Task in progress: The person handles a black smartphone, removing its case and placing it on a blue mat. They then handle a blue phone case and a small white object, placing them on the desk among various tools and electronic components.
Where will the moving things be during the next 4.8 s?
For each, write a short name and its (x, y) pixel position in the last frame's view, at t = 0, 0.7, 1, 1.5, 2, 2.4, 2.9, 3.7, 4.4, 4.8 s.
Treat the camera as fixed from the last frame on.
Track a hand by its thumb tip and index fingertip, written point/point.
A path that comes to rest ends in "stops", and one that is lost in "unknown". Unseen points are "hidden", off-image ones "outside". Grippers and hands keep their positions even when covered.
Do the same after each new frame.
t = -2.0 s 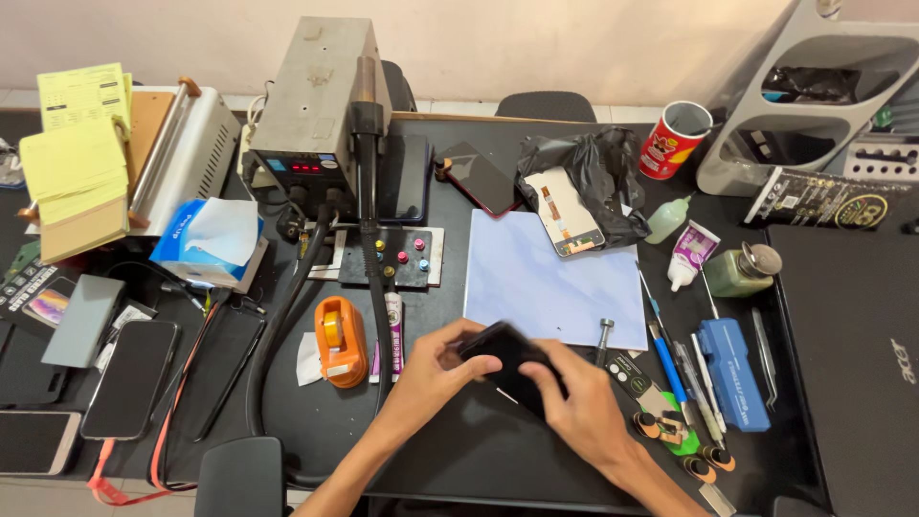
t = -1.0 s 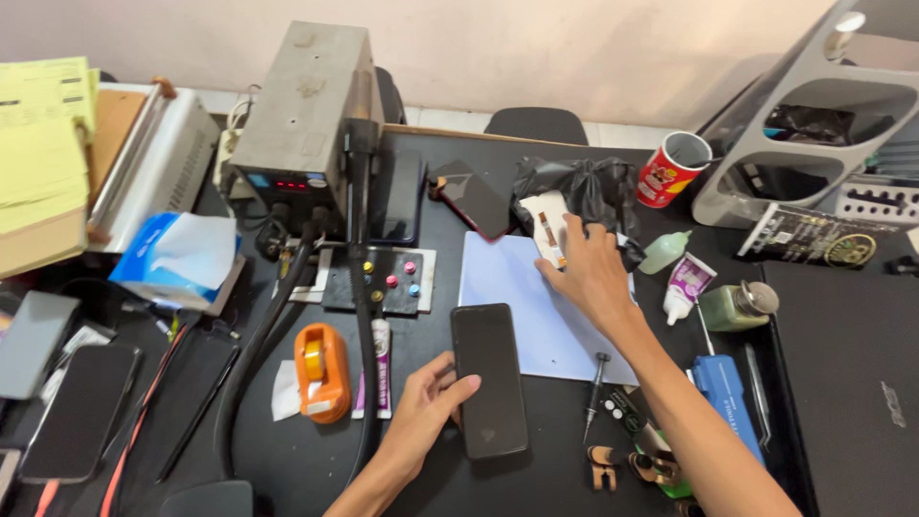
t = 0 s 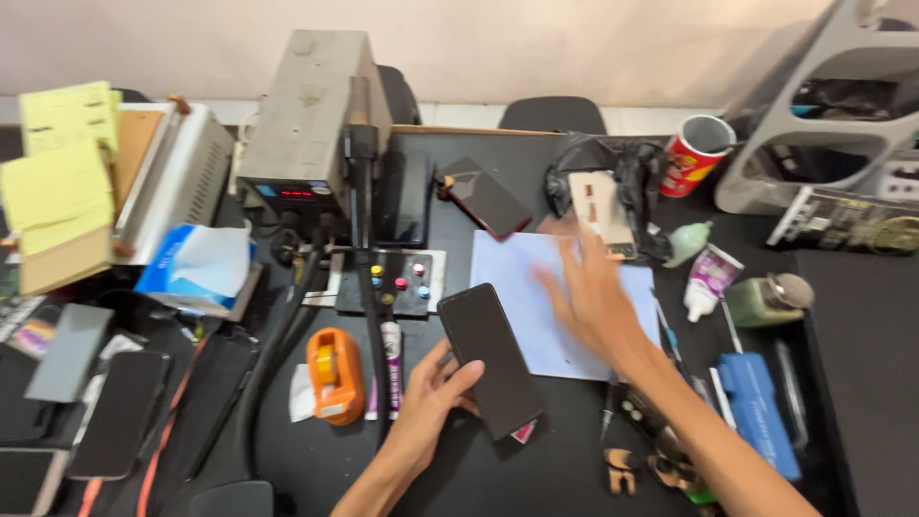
black smartphone: (490, 360) (512, 208) (489, 187) (486, 195) (511, 293) (510, 349) (509, 350) (513, 341) stops
red-edged smartphone: (485, 198) (485, 198) (485, 198) (458, 204) (461, 301) (461, 358) (469, 353) (472, 347) stops
copper screen clamp with black knob: (444, 187) (444, 187) (444, 187) (444, 187) (453, 277) (457, 339) (458, 339) (464, 332) stops
left hand: (478, 368)/(480, 333) (471, 338)/(485, 328) (473, 335)/(485, 335) (473, 338)/(483, 334) (444, 329)/(428, 290) (466, 347)/(466, 323) (481, 346)/(449, 322) (469, 341)/(466, 324) (472, 341)/(475, 314) (472, 342)/(469, 319)
right hand: (535, 278)/(552, 229) (506, 257)/(535, 190) (485, 224)/(515, 168) (476, 233)/(505, 167) (500, 334)/(518, 252) (498, 400)/(524, 314) (491, 401)/(523, 306) (499, 394)/(527, 294) stops

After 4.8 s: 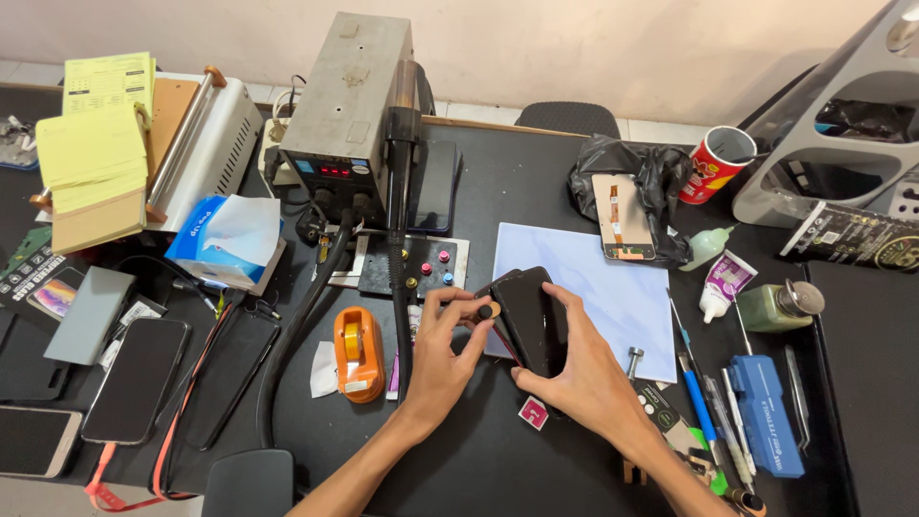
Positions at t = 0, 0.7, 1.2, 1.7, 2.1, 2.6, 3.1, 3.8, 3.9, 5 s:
black smartphone: (531, 323) (539, 320) (538, 322) (530, 322) (528, 321) (534, 231) (517, 184) (509, 182) (509, 181) (544, 171)
red-edged smartphone: (503, 329) (507, 322) (507, 322) (501, 325) (497, 320) (509, 240) (502, 203) (495, 199) (494, 199) (537, 193)
copper screen clamp with black knob: (488, 310) (493, 306) (490, 310) (484, 313) (476, 306) (462, 304) (466, 305) (338, 276) (338, 274) (367, 265)
left hand: (488, 326)/(485, 302) (499, 335)/(476, 296) (481, 328)/(468, 311) (488, 324)/(487, 303) (469, 317)/(475, 296) (464, 313)/(462, 295) (468, 318)/(464, 295) (346, 274)/(334, 270) (348, 273)/(336, 267) (653, 462)/(657, 427)
right hand: (517, 375)/(550, 283) (522, 371)/(558, 279) (519, 373)/(555, 281) (519, 376)/(548, 278) (518, 377)/(548, 279) (532, 272)/(556, 204) (531, 221)/(528, 160) (520, 221)/(521, 154) (523, 220)/(523, 156) (696, 501)/(717, 427)

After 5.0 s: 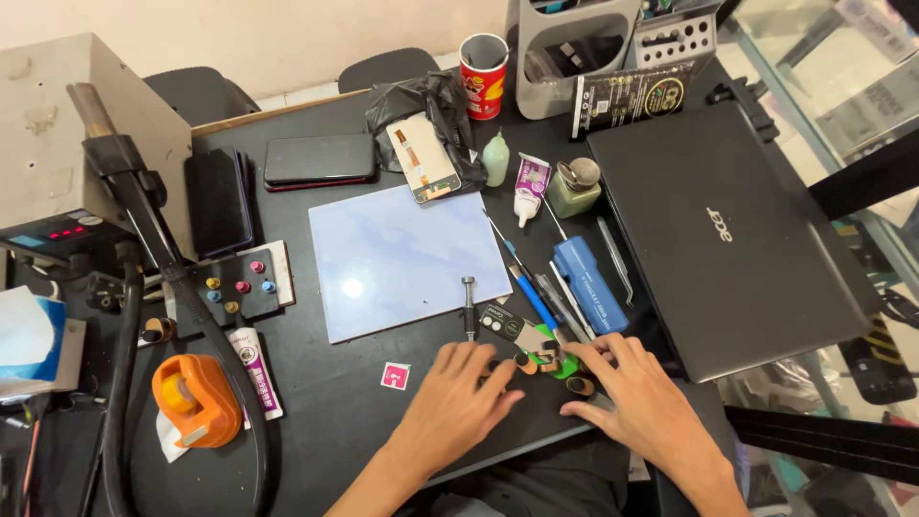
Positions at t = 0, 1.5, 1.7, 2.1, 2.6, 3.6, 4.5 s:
copper screen clamp with black knob: (526, 363) (519, 376) (520, 379) (525, 372) (515, 368) (488, 378) (501, 387)
copper screen clamp with black knob: (550, 355) (568, 375) (565, 377) (557, 371) (557, 366) (511, 386) (518, 395)
copper screen clamp with black knob: (580, 385) (580, 385) (580, 385) (580, 385) (580, 385) (536, 470) (536, 398)
left hand: (517, 397)/(509, 364) (545, 379)/(543, 355) (542, 379)/(539, 351) (536, 385)/(544, 351) (542, 383)/(536, 352) (504, 372)/(521, 374) (500, 381)/(522, 369)
right hand: (567, 413)/(566, 340) (554, 389)/(548, 364) (549, 387)/(545, 365) (551, 386)/(543, 354) (553, 387)/(554, 350) (549, 495)/(519, 461) (534, 420)/(529, 370)

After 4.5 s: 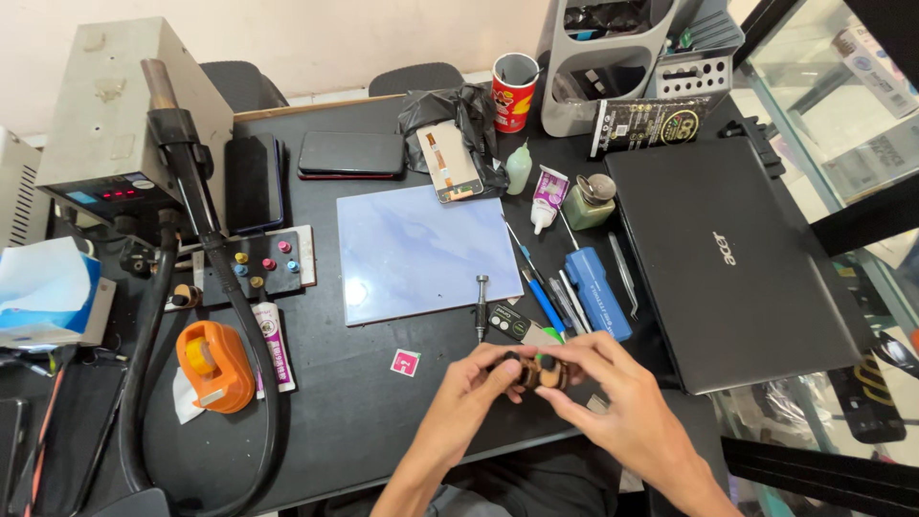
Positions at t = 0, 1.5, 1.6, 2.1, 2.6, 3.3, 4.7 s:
copper screen clamp with black knob: (514, 369) hidden hidden (95, 320) (112, 311) (136, 297) (308, 249)
copper screen clamp with black knob: (530, 376) (443, 311) (397, 299) (155, 281) (153, 309) (306, 216) (294, 217)
copper screen clamp with black knob: (550, 371) (434, 324) (380, 311) (120, 280) (121, 308) (308, 211) (302, 208)
left hand: (514, 363)/(535, 355) (394, 360)/(410, 263) (356, 339)/(353, 246) (137, 325)/(121, 299) (154, 336)/(151, 315) (164, 305)/(158, 282) (327, 309)/(279, 264)
right hand: (544, 398)/(543, 352) (429, 336)/(429, 308) (381, 326)/(376, 294) (157, 310)/(149, 280) (146, 334)/(144, 303) (300, 236)/(301, 209) (311, 256)/(311, 241)

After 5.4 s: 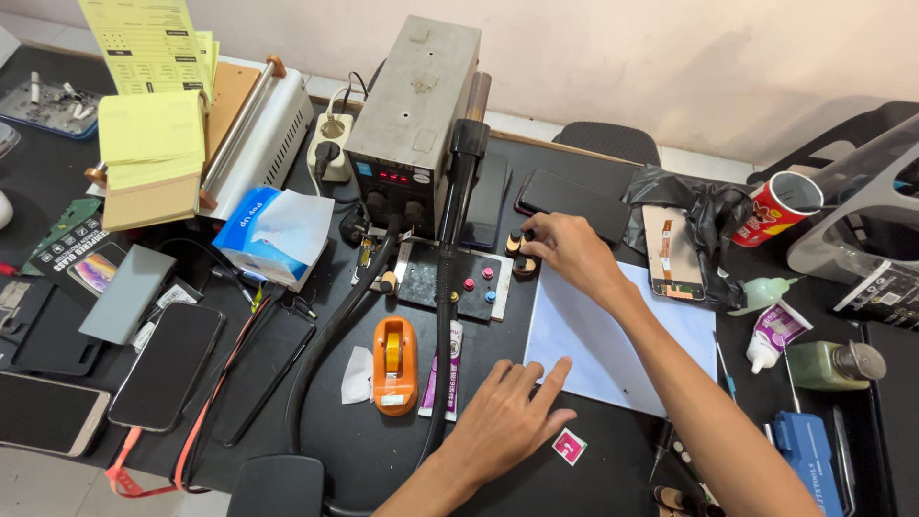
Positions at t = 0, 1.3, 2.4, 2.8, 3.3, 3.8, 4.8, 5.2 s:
copper screen clamp with black knob: (526, 267) (526, 267) (532, 295) (529, 290) (531, 293) (528, 297) (541, 286) (541, 286)
copper screen clamp with black knob: (514, 243) (520, 251) (535, 281) (534, 276) hidden hidden (540, 272) (540, 272)
copper screen clamp with black knob: (528, 236) (525, 235) (539, 262) stops
left hand: (570, 418)/(565, 358) (544, 408)/(543, 375) (544, 387)/(532, 346) (544, 385)/(527, 351) (521, 363)/(521, 349) (506, 341)/(515, 330) (510, 349)/(516, 332) (504, 354)/(515, 336)
right hand: (525, 245)/(528, 229) (514, 236)/(518, 223) (535, 304)/(539, 286) (538, 304)/(532, 281) (526, 333)/(524, 290) (533, 325)/(526, 298) (520, 374)/(531, 336) (566, 364)/(547, 339)

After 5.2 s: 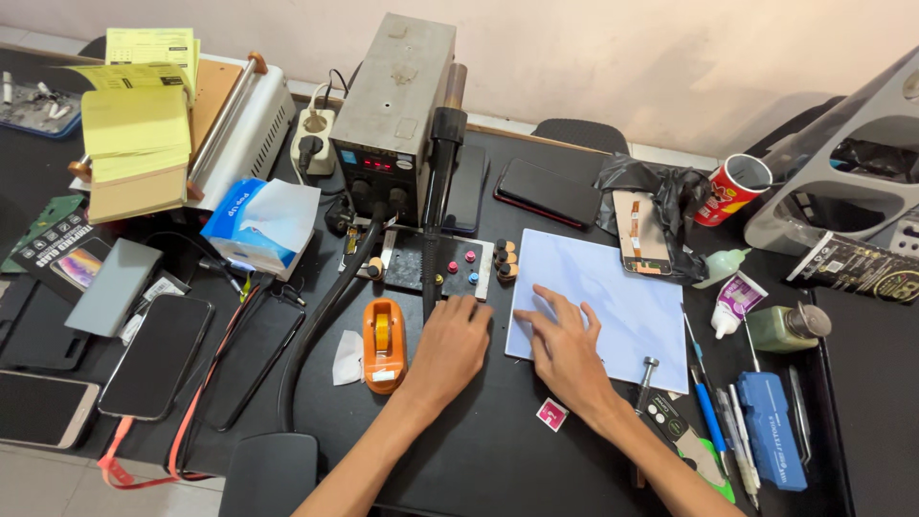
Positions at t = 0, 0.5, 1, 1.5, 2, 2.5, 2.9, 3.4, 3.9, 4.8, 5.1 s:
left hand: (477, 331)/(487, 313) (476, 344)/(483, 339) (477, 344)/(485, 339) (556, 381)/(555, 396) (571, 374)/(576, 365) (581, 366)/(591, 346) (592, 361)/(591, 361) (577, 364)/(569, 362) (555, 373)/(551, 370) (594, 405)/(607, 402) outside
right hand: (536, 337)/(517, 315) (530, 346)/(519, 328) (579, 398)/(570, 377) (572, 406)/(578, 393) (651, 366)/(653, 358) (669, 384)/(678, 381) (620, 380)/(626, 372) (620, 378)/(624, 375) (633, 389)/(648, 392) (778, 448)/(773, 437) outside

